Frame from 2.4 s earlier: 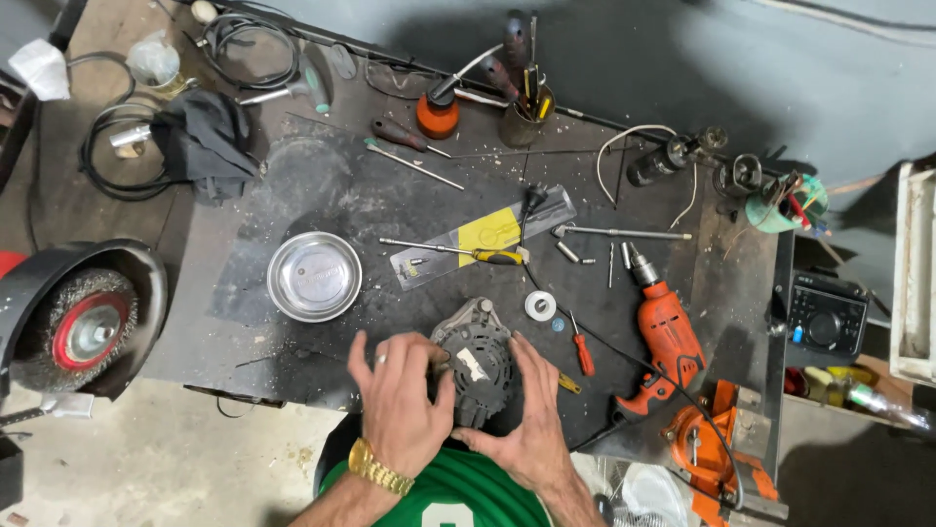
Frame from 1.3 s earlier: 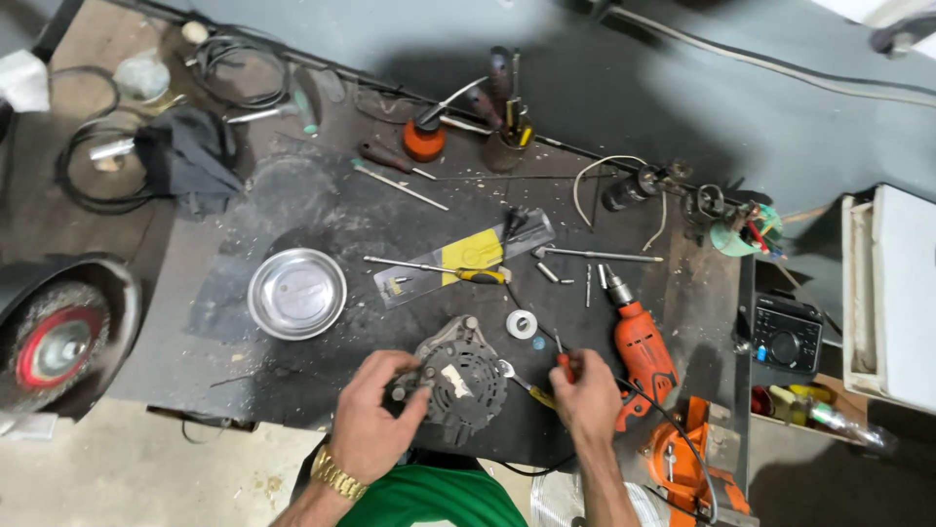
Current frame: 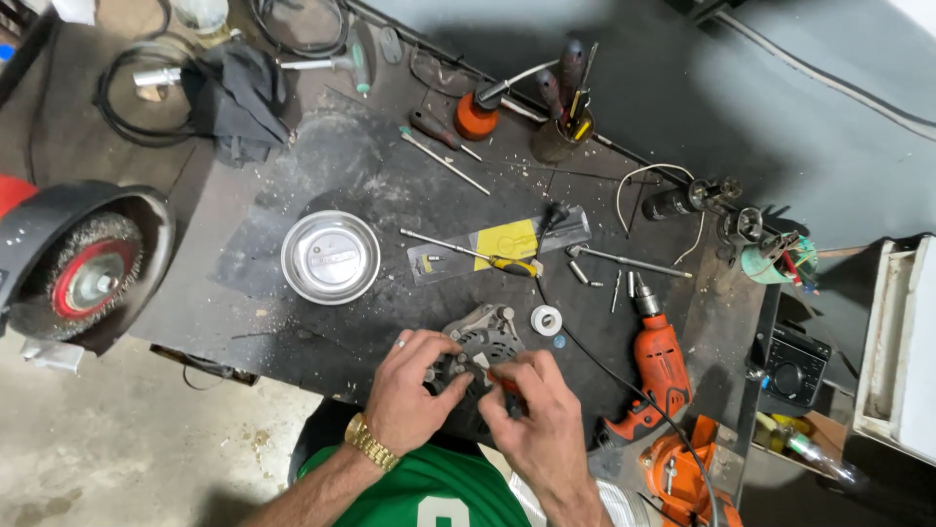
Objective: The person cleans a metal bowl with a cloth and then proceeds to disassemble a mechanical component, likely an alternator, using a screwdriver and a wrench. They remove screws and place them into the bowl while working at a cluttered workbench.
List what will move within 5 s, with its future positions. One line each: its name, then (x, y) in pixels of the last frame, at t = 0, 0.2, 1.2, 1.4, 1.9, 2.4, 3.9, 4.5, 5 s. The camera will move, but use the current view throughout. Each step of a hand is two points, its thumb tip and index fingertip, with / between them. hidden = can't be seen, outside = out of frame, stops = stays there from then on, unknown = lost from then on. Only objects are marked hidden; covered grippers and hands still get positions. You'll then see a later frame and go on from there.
small red-handled screwdriver: (502, 382) (500, 385) (580, 421) (602, 437) (600, 414) (604, 420) (601, 420) (575, 424) (531, 396)
long bare metal screwdriver shaft: (446, 164) (446, 164) (421, 150) (428, 185) (464, 366) (465, 384) (470, 387) (471, 377) (459, 367)
left hand: (468, 373)/(458, 354) (465, 372)/(460, 352) (480, 195)/(481, 192) (497, 182)/(498, 184) (450, 380)/(453, 360) (452, 405)/(454, 380) (480, 393)/(464, 379) (479, 395)/(467, 375) (457, 382)/(439, 369)
right hand: (497, 386)/(494, 373) (490, 388)/(489, 375) (562, 416)/(559, 403) (579, 427)/(579, 417) (580, 410)/(576, 399) (582, 416)/(580, 405) (578, 415)/(573, 404) (543, 415)/(542, 402) (507, 395)/(504, 384)

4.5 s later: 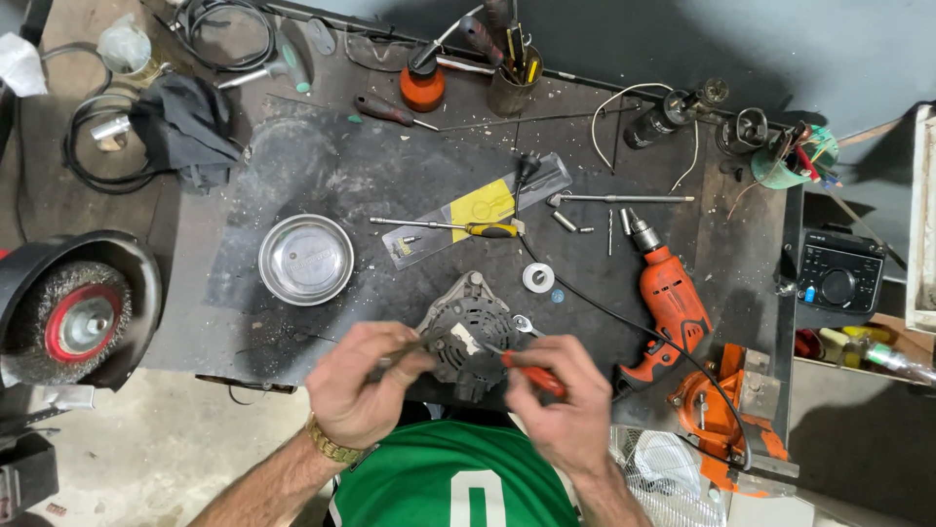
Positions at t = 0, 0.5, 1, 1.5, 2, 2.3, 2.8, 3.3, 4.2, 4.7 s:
small red-handled screwdriver: (538, 376) (489, 356) (483, 353) (478, 362) (479, 348) (482, 344) (518, 323) (523, 328) (531, 336) (591, 317)
long bare metal screwdriver shaft: (408, 348) (394, 341) (382, 342) (375, 342) (374, 340) (375, 340) (383, 342) (392, 369) (416, 385) (398, 386)
left hand: (425, 365)/(411, 347) (400, 356)/(377, 346) (393, 357)/(370, 344) (391, 356)/(367, 343) (389, 359)/(363, 345) (388, 357)/(363, 343) (388, 362)/(372, 348) (419, 375)/(397, 355) (439, 385)/(420, 367) (422, 385)/(401, 369)
right hand: (515, 373)/(511, 360) (474, 359)/(468, 350) (471, 358)/(461, 349) (468, 368)/(458, 358) (468, 351)/(461, 344) (470, 346)/(462, 338) (498, 326)/(495, 322) (504, 333)/(501, 328) (513, 341)/(511, 334) (580, 311)/(581, 309)

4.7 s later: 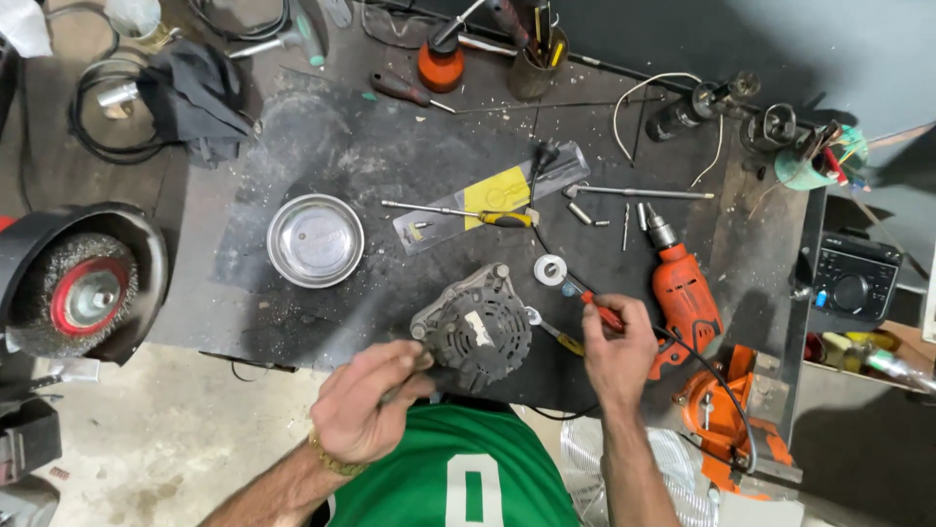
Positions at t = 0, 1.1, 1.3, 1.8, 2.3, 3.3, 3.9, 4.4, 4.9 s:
grey alternator: (474, 329) (474, 329) (474, 329) (464, 364) (469, 352) (478, 332) stops
small red-handled screwdriver: (604, 313) (587, 296) stops
long bare metal screwdriver shaft: (409, 381) (394, 300) (391, 303) (384, 312) stops
yellow and black socket driver: (505, 218) (544, 205) (522, 290) hidden hidden (499, 296) (645, 298) (643, 284) (612, 282)
metal socket extension bar: (420, 208) (456, 224) (459, 287) hidden hidden (441, 294) (511, 270) (585, 249) (559, 253)
left hand: (434, 379)/(413, 363) (372, 321)/(367, 311) (438, 306)/(446, 262) (445, 324)/(456, 322) (423, 335)/(430, 340) (443, 349)/(444, 325) (475, 271)/(483, 266) (415, 159)/(409, 157) (515, 245)/(517, 233)
right hand: (592, 307)/(594, 305) (517, 224)/(521, 202) (508, 313)/(512, 279) (469, 349)/(469, 356) (427, 427)/(425, 338) (556, 282)/(524, 313) (603, 308)/(609, 270) (626, 290)/(610, 266) (600, 285)/(584, 264)

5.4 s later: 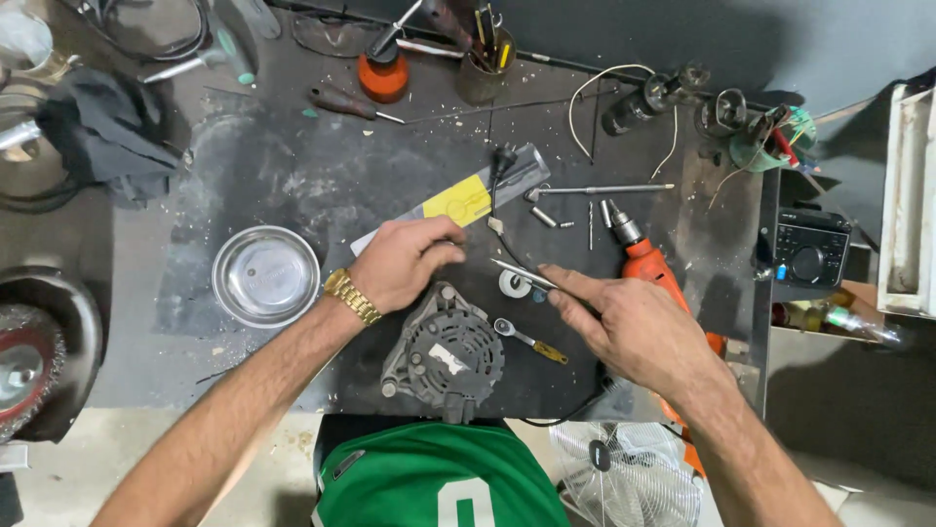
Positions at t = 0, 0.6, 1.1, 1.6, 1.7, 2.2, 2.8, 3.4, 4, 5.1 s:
grey alternator: (445, 354) (445, 354) (456, 362) (450, 362) (442, 359) (432, 370) (443, 379) stops
yellow and black socket driver: (573, 296) (546, 307) (565, 330) hidden hidden hidden (634, 232) (613, 256) (582, 231) (558, 325)
metal socket extension bar: (518, 272) (475, 285) (473, 319) (445, 345) (441, 344) (418, 340) (391, 240) (423, 190) (410, 170) (504, 280)
small chrome socket: hidden hidden hidden hidden hidden hidden (387, 225) (434, 173) (421, 157) (381, 216)
short chrome bit socket: (566, 224) (566, 224) (566, 224) (566, 224) (566, 224) (566, 224) (566, 224) (566, 224) hidden (490, 215)
left hand: (462, 251)/(467, 240) (456, 285)/(464, 275) (454, 323)/(459, 303) (456, 358)/(452, 312) (449, 357)/(452, 315) (449, 353)/(444, 318) (398, 258)/(406, 255) (418, 196)/(423, 214) (408, 177)/(418, 184) (515, 284)/(521, 285)
right hand: (558, 302)/(538, 272) (531, 313)/(510, 291) (593, 368)/(578, 347) (523, 392)/(489, 382) (497, 403)/(465, 394) (436, 344)/(465, 343) (604, 244)/(603, 199) (619, 237)/(607, 235) (566, 235)/(572, 220) (506, 348)/(525, 338)

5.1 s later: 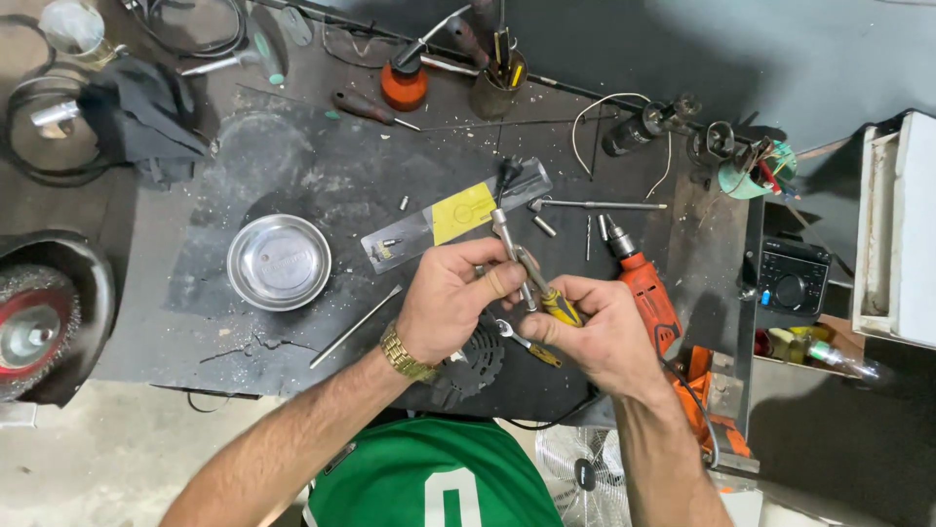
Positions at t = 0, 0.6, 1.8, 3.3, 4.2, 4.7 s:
grey alternator: (465, 363) (465, 363) (455, 367) (455, 341) (445, 327) (448, 322)
yellow and black socket driver: (562, 307) (546, 313) (564, 342) (496, 310) (472, 304) (494, 318)
metal socket extension bar: (515, 262) (461, 291) (479, 334) hidden hidden (442, 321)
short chrome bit socket: (497, 217) (448, 251) hidden hidden hidden hidden
left hand: (526, 265)/(530, 268) (468, 282)/(484, 297) (466, 336)/(465, 345) (474, 324)/(447, 311) (474, 332)/(450, 305) (477, 328)/(433, 287)
right hand: (513, 327)/(530, 320) (516, 317)/(511, 309) (500, 362)/(504, 356) (439, 312)/(460, 308) (476, 306)/(461, 328) (467, 298)/(472, 283)

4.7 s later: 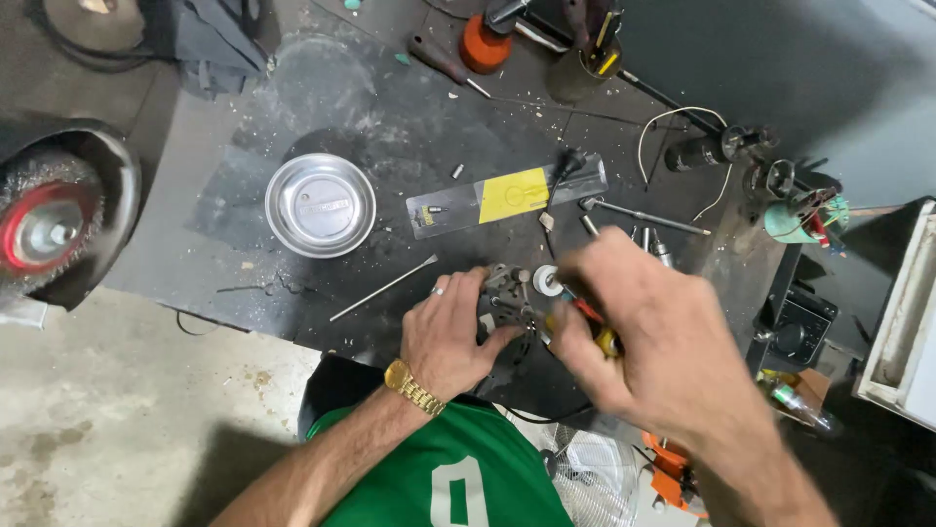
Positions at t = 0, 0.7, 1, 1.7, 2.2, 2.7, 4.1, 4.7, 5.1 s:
grey alternator: (500, 315) (499, 328) (499, 331) (503, 341) (500, 351) stops
yellow and black socket driver: (591, 337) hidden hidden (553, 340) hidden hidden hidden hidden hidden
left hand: (522, 326)/(484, 273) (532, 393)/(481, 290) (510, 401)/(481, 295) (519, 342)/(507, 295) (516, 312)/(512, 305) (517, 316)/(513, 304) (517, 314)/(506, 304) (525, 317)/(501, 305) (519, 313)/(509, 305)
right hand: (571, 310)/(567, 291) (561, 389)/(550, 383) (543, 365)/(564, 349) (533, 348)/(587, 361) (605, 368)/(549, 348) (597, 389)/(573, 388) (534, 322)/(615, 329) (546, 344)/(575, 327) (546, 342)/(565, 319)

